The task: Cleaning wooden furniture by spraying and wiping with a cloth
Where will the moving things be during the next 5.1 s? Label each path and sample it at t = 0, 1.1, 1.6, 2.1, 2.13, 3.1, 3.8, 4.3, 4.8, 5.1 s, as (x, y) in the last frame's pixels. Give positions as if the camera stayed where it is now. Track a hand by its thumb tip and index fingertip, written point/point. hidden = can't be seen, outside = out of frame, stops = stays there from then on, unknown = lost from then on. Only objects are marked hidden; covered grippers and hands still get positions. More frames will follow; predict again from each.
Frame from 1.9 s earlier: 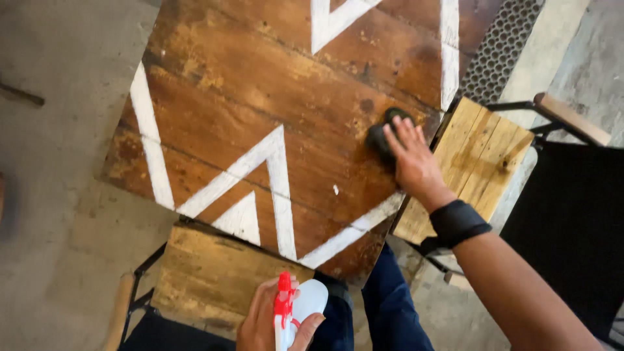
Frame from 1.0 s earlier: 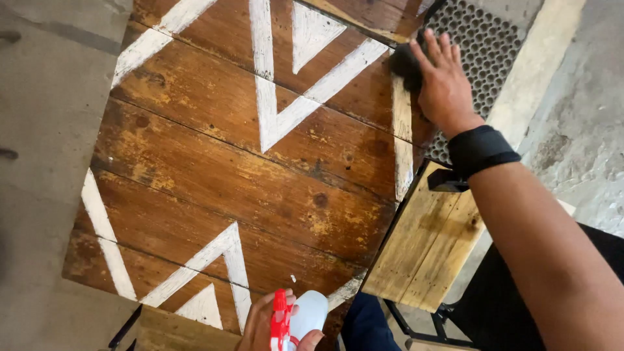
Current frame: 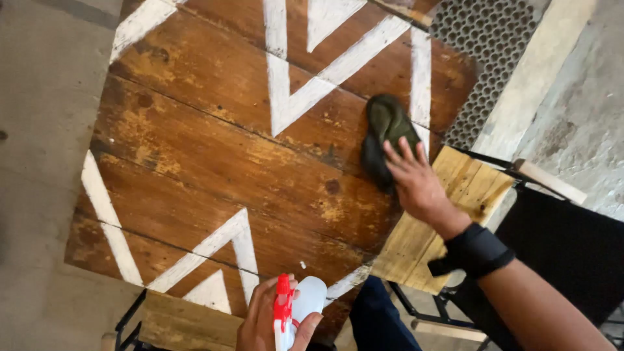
dark green cleaning cloth: (388, 139) (293, 288) (315, 166) (376, 48) (381, 41) (283, 124) (255, 263) (243, 271) (155, 236) (118, 219)
white spray bottle with red nozzle: (297, 305) (243, 321) (250, 314) (260, 299) (261, 299) (255, 300) (238, 330) (238, 345) outside outside
left hand: (316, 315)/(289, 280) (258, 327)/(232, 304) (266, 319)/(239, 296) (272, 309)/(248, 285) (273, 308)/(249, 284) (272, 306)/(248, 284) (253, 331)/(229, 309) outside/(227, 341) outside outside/(211, 350)
right hand: (403, 182)/(387, 163) (301, 316)/(283, 304) (357, 172)/(327, 159) (410, 76)/(390, 38) (412, 70)/(392, 32) (306, 166)/(265, 147) (278, 295)/(251, 290) (279, 307)/(239, 301) (173, 255)/(142, 259) (129, 232)/(99, 242)

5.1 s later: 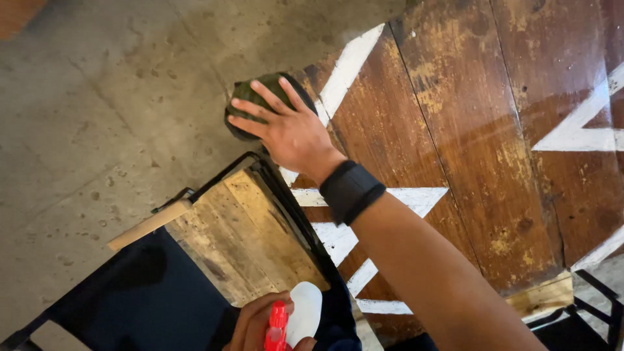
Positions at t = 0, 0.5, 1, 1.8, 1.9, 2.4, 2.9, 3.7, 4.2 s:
dark green cleaning cloth: (268, 107) (284, 113) (341, 191) (346, 138) (337, 122) (341, 73) (452, 43) hidden hidden
white spray bottle with red nozzle: (295, 315) (302, 310) (311, 308) (318, 307) (318, 306) (331, 302) (346, 299) (325, 305) (324, 312)
left hand: (311, 336)/(283, 305) (315, 326)/(290, 295) (326, 326)/(302, 293) (334, 326)/(309, 292) (332, 327)/(308, 292) (346, 321)/(320, 288) (363, 316)/(337, 287) (305, 306)/(313, 295) (305, 302)/(313, 299)
right hand: (266, 128)/(230, 115) (297, 140)/(257, 117) (355, 240)/(333, 210) (339, 178)/(322, 140) (328, 165)/(312, 124) (336, 102)/(331, 50) (467, 40)/(482, 6) unknown

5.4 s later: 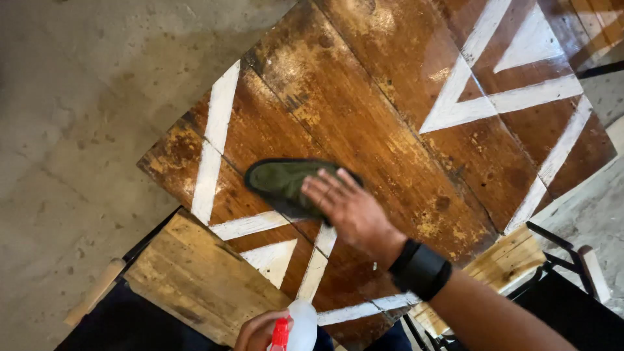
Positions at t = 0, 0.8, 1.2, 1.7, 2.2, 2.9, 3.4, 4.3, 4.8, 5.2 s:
dark green cleaning cloth: (295, 187) (438, 42) (459, 51) (495, 91) (406, 64) (331, 209) (445, 140) (467, 189) (380, 262) (339, 299)
white spray bottle with red nozzle: (295, 327) (305, 321) (304, 317) (306, 319) (302, 322) (290, 321) (292, 324) (281, 330) (275, 333) outside
left hand: (282, 334)/(283, 318) (289, 319)/(296, 311) (287, 320)/(293, 309) (292, 324)/(297, 311) (290, 329)/(293, 314) (265, 320)/(274, 317) (266, 323)/(276, 316) unknown
right hand: (343, 212)/(305, 184) (450, 19)/outside (473, 58)/(472, 15) (491, 122)/(494, 82) (380, 112)/(387, 102) (348, 250)/(329, 230) (462, 167)/(456, 132) (445, 221)/(459, 194) (358, 312)/(372, 293) (339, 346)/(334, 324)

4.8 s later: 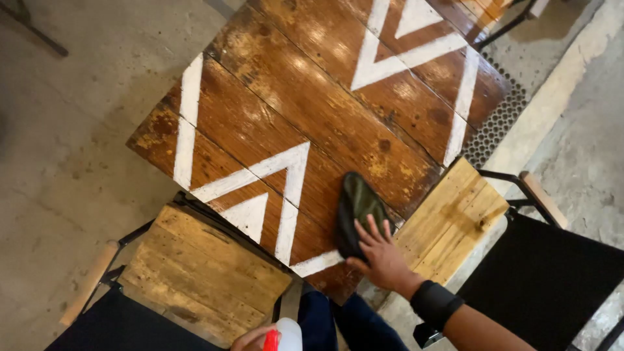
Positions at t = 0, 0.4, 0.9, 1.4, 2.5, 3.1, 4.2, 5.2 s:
dark green cleaning cloth: (361, 214) (331, 253) (328, 254) (364, 150) (342, 241) (344, 285) (337, 343) outside
white spray bottle with red nozzle: (283, 335) (287, 350) outside outside outside outside outside outside
right hand: (350, 262)/(361, 247) (338, 299)/(330, 278) (340, 286)/(329, 268) (366, 165)/(373, 138) (349, 270)/(345, 255) (357, 300)/(352, 293) outside/(341, 341) outside

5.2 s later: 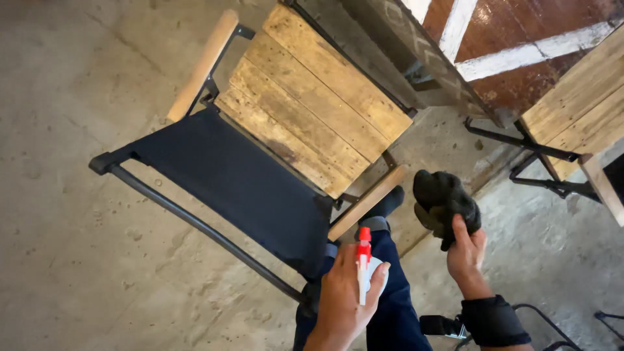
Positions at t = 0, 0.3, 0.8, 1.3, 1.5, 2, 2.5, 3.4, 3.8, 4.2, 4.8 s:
dark green cleaning cloth: (445, 206) (451, 196) (460, 185) (464, 204) (451, 208) (387, 158) (350, 209) (430, 121) (371, 66) (305, 74) (322, 105)
white spray bottle with red nozzle: (369, 268) (386, 263) (396, 266) (378, 283) (362, 299) (359, 305) (358, 300) (365, 301) (368, 259) (357, 233) (336, 221)
left hand: (386, 264)/(367, 251) (401, 260)/(381, 254) (401, 276)/(393, 252) (383, 286)/(371, 276) (370, 301)/(358, 290) (366, 307)/(355, 285) (367, 303)/(354, 282) (381, 311)/(359, 289) (381, 261)/(350, 243) (367, 231)/(340, 220) (351, 217)/(324, 209)
right hand: (459, 215)/(450, 206) (464, 204)/(454, 196) (474, 196)/(463, 192) (478, 217)/(468, 205) (464, 218)/(457, 204) (379, 193)/(374, 174) (368, 241)/(367, 231) (441, 123)/(435, 113) (376, 71)/(372, 61) (304, 97)/(307, 81) (327, 135)/(340, 122)

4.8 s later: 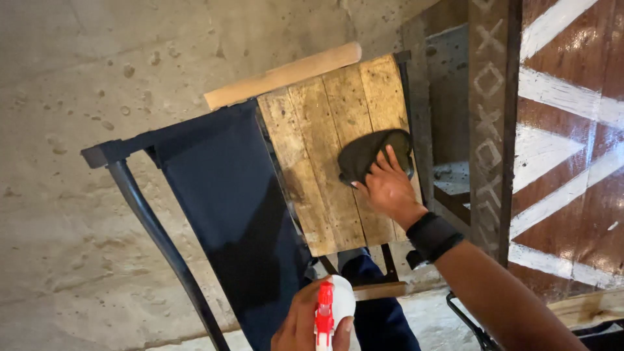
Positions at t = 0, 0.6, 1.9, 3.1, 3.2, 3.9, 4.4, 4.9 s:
dark green cleaning cloth: (374, 156) (374, 90) (404, 214) (349, 113) (348, 114) (334, 123) (355, 183) (350, 207)
white spray bottle with red nozzle: (331, 307) (333, 279) (337, 288) hidden hidden hidden (374, 286) (366, 286)
left hand: (349, 316)/(328, 285) (347, 293)/(325, 269) (353, 300)/(333, 270) unknown
right hand: (357, 186)/(375, 181) (347, 103)/(374, 108) (399, 220)/(398, 207) (323, 132)/(348, 129) (321, 131)/(346, 128) (318, 150)/(328, 140) (356, 210)/(354, 204) (368, 233)/(370, 233)

